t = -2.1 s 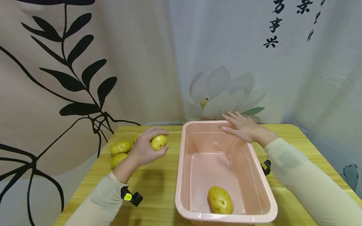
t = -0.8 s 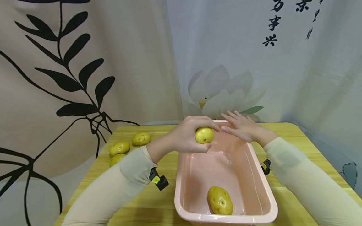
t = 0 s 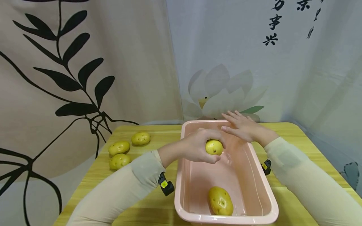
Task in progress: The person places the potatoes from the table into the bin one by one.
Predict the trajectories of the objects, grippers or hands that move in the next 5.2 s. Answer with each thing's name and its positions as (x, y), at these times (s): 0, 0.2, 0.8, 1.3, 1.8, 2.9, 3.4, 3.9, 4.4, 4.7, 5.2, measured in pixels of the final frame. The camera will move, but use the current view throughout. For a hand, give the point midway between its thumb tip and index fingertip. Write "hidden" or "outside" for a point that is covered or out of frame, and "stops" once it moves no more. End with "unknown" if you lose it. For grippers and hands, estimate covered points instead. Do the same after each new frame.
yellow potato: (214, 148) (215, 150) (219, 158) (219, 167) (217, 173) (199, 186) stops
left hand: (219, 153) (220, 155) (225, 166) (225, 175) (221, 182) (224, 179) (225, 174) (217, 165) (199, 146) (183, 131) (157, 118)

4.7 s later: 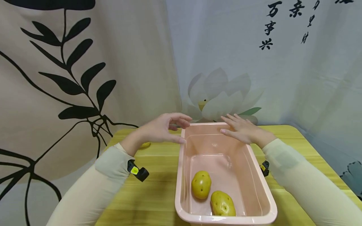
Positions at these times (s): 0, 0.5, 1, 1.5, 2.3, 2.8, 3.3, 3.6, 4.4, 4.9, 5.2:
yellow potato: (145, 144) (145, 144) (145, 144) (145, 144) (144, 138) (147, 139) (148, 139) (148, 140) (149, 143) (152, 147) (155, 151)
left hand: (185, 131) (160, 119) (146, 123) (142, 131) (145, 136) (150, 139) (150, 140) (151, 140) (152, 141) (155, 146) (158, 149)

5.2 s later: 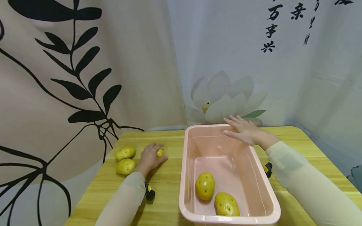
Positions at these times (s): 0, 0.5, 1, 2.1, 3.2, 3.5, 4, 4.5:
yellow potato: (159, 153) (162, 159) (166, 165) (165, 163) (161, 155) (162, 154) (164, 149) (172, 145)
left hand: (162, 151) (166, 156) (171, 163) (167, 163) (166, 153) (167, 151) (169, 146) (178, 143)

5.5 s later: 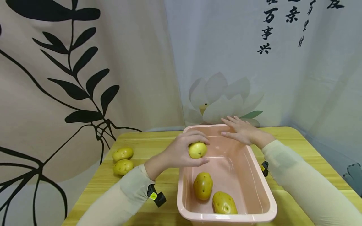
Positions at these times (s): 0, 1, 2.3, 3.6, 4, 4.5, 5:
yellow potato: (197, 150) (216, 161) (225, 185) stops
left hand: (206, 153) (221, 168) (222, 179) (215, 155) (202, 147) (180, 142) (155, 136)

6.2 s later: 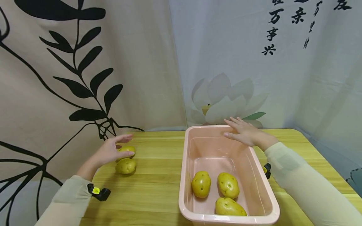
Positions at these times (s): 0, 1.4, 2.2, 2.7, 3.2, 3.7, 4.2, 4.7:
yellow potato: (126, 166) (126, 166) (127, 165) (129, 165) (129, 164) (131, 164) (135, 167) (150, 172)
left hand: (130, 144) (128, 160) (131, 164) (134, 163) (135, 164) (135, 163) (139, 166) (154, 171)

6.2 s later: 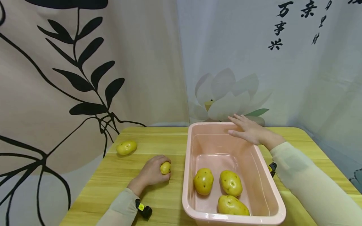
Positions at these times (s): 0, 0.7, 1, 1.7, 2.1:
yellow potato: (165, 168) (163, 167) (163, 165) (163, 159) (163, 155)
left hand: (167, 169) (167, 167) (166, 165) (168, 158) (169, 154)

